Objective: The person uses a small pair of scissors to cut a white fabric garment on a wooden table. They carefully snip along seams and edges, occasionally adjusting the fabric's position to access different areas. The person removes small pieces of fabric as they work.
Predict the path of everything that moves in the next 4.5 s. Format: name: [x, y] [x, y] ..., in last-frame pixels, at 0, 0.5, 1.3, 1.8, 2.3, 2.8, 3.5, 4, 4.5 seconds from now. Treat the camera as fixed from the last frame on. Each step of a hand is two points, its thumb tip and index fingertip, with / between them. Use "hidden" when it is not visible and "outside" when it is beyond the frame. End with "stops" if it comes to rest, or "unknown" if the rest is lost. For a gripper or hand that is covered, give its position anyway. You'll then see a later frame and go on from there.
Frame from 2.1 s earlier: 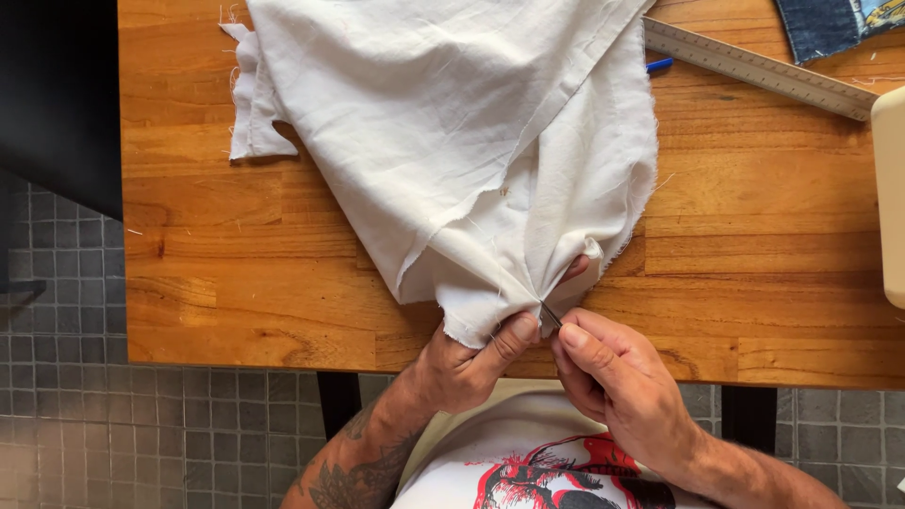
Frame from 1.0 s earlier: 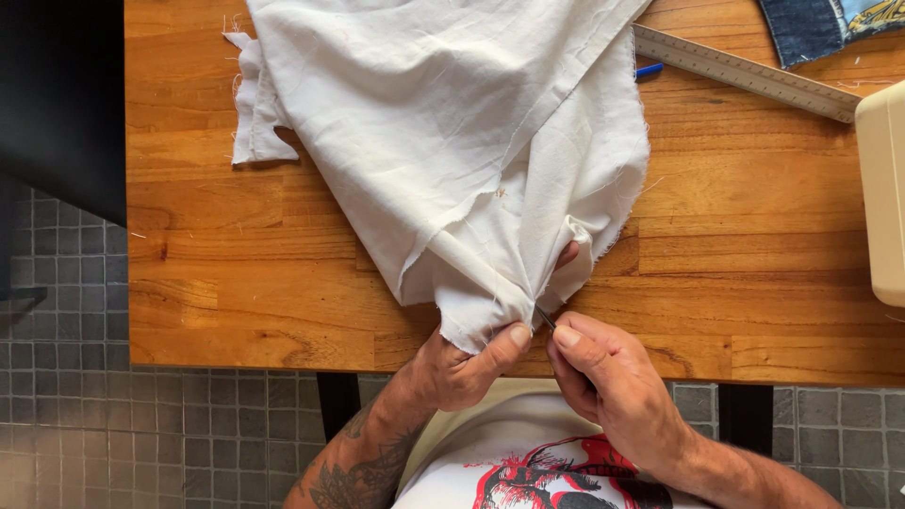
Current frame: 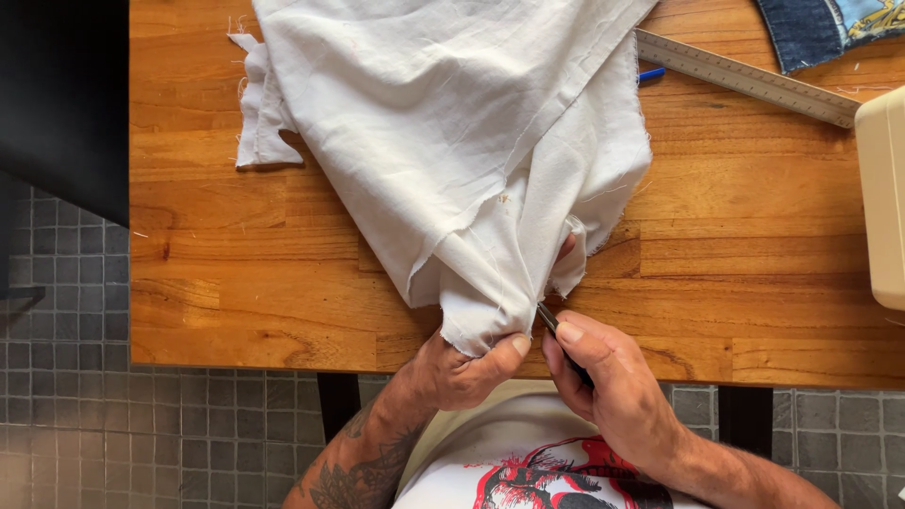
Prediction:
white fabric garment: [474, 122] [475, 122] [469, 104] [462, 64] [443, 29] [444, 19] [454, 18] [462, 18] [476, 37]
small dark blue thread scissors: [564, 344] [565, 342] [578, 277] [573, 204] [575, 83] [562, 72] [513, 174] [520, 178] [525, 198]
left hand: [520, 343]/[515, 339] [513, 352]/[515, 341] [504, 321]/[476, 337] [535, 259]/[530, 209] [496, 60]/[516, 101] [478, 78]/[489, 118] [442, 86]/[481, 84] [459, 96]/[488, 113] [433, 111]/[498, 108]
right hand: [561, 328]/[562, 378] [561, 326]/[567, 379] [574, 286]/[532, 241] [516, 198]/[519, 185] [514, 59]/[524, 50] [531, 67]/[527, 48] [510, 134]/[486, 167] [515, 133]/[495, 182] [530, 147]/[501, 167]

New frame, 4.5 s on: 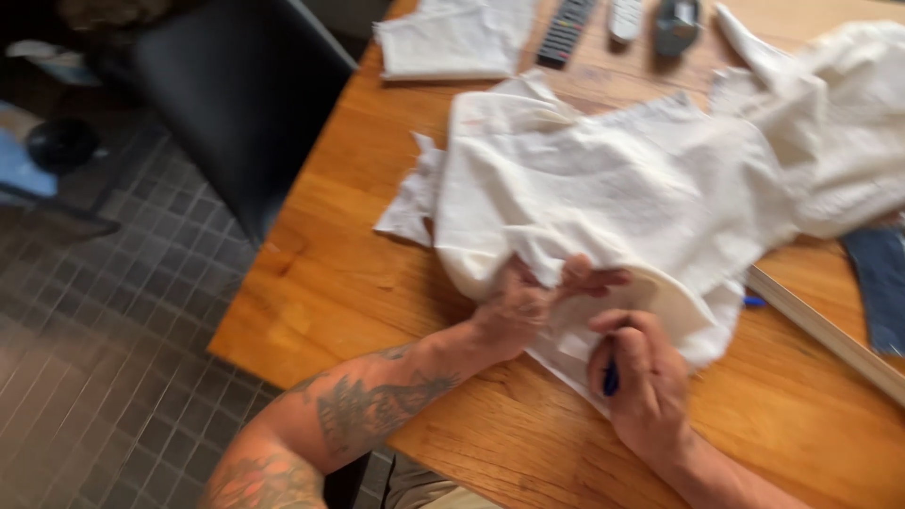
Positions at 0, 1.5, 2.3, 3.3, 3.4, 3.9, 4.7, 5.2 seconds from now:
small dark blue thread scissors: [612, 368] [670, 321] [665, 317] [686, 330] [674, 335] [612, 357] stops
left hand: [552, 257]/[607, 277] [583, 283]/[566, 326] [594, 279]/[620, 275] [580, 260]/[615, 259] [576, 253]/[617, 254] [579, 275]/[623, 262] [593, 303]/[602, 268] [594, 302]/[606, 262]
right hand: [633, 328]/[598, 331] [651, 300]/[653, 291] [639, 292]/[654, 288] [672, 301]/[667, 268] [662, 319]/[644, 294] [620, 324]/[580, 347] [616, 323]/[597, 368] [615, 324]/[595, 378]

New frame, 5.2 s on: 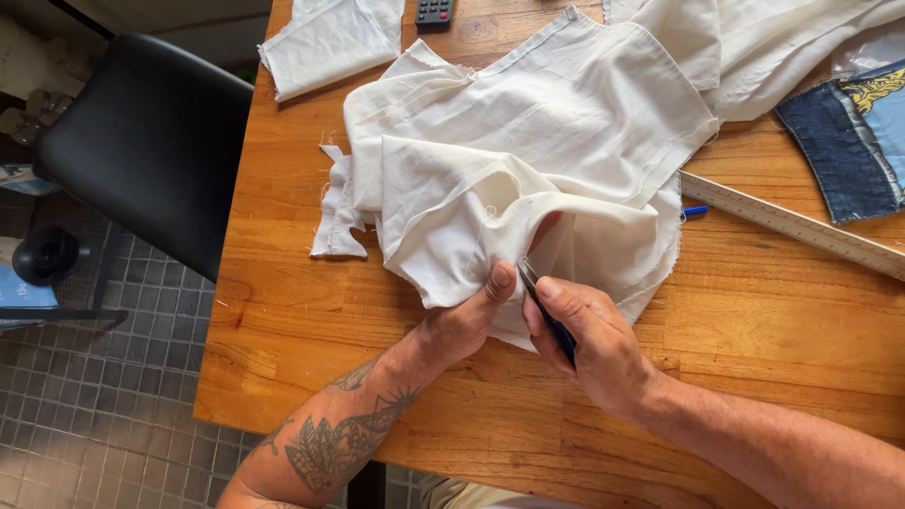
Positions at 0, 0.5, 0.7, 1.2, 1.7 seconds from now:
small dark blue thread scissors: [549, 312] [550, 308] [550, 313] [550, 314] [565, 292]
left hand: [513, 268]/[528, 220] [520, 268]/[535, 238] [511, 267]/[524, 246] [520, 268]/[540, 251] [514, 266]/[551, 223]
right hand: [542, 283]/[543, 342] [546, 281]/[537, 332] [546, 284]/[536, 333] [547, 282]/[535, 332] [563, 269]/[539, 301]

